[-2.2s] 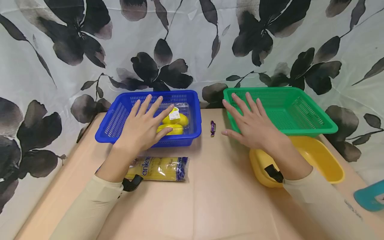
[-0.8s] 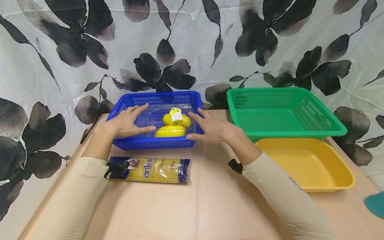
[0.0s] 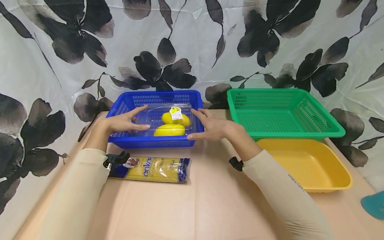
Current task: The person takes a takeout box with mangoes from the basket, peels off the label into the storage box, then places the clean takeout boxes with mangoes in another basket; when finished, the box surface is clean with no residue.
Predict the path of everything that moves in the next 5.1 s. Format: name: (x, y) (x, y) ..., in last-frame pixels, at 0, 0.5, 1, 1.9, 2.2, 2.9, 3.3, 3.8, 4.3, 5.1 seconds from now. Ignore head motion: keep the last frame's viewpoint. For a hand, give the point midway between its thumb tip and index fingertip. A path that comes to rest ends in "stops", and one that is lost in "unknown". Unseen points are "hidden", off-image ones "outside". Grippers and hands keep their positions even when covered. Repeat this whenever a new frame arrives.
clear plastic takeout box with mangoes: (163, 120) (160, 117) (155, 111) (180, 133) (195, 146) (214, 174) (224, 180) (229, 183) (233, 182) (229, 177)
white and yellow sticker label: (176, 113) (173, 109) (169, 102) (195, 119) (210, 133) (230, 159) (236, 167) (240, 169) (239, 165) (236, 163)
left hand: (146, 116) (141, 110) (130, 104) (144, 122) (156, 136) (175, 169) (186, 177) (195, 180) (197, 179) (202, 176)

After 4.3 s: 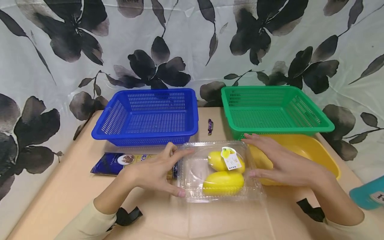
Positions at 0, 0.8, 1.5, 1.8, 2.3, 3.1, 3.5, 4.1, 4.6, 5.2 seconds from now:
white and yellow sticker label: (230, 159) (227, 157) (224, 153) (224, 152) (235, 150) (240, 149) (248, 148) (265, 143) (275, 150) (275, 155)
right hand: (245, 158) (229, 168) (229, 165) (231, 162) (234, 148) (242, 145) (252, 145) (270, 141) (275, 148) (281, 161)

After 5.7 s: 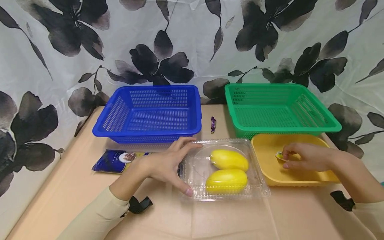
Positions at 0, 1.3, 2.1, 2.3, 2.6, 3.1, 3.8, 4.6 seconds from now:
clear plastic takeout box with mangoes: (224, 169) (223, 169) (223, 170) (223, 169) (223, 170) (222, 168) (228, 166) (250, 129)
left hand: (197, 169) (197, 168) (200, 171) (198, 175) (195, 176) (194, 176) (194, 180) (211, 141)
right hand: (284, 165) (261, 154) (251, 168) (251, 170) (250, 171) (249, 169) (260, 169) (289, 143)

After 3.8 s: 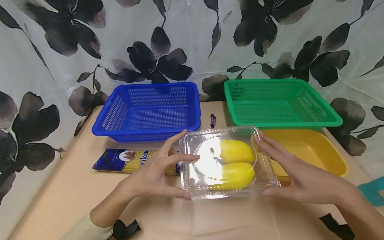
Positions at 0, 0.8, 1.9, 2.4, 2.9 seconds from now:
clear plastic takeout box with mangoes: (227, 163) (248, 126) (272, 91) (271, 97) (267, 105)
left hand: (193, 178) (209, 139) (240, 96) (246, 96) (248, 103)
right hand: (259, 165) (288, 139) (306, 97) (301, 95) (294, 102)

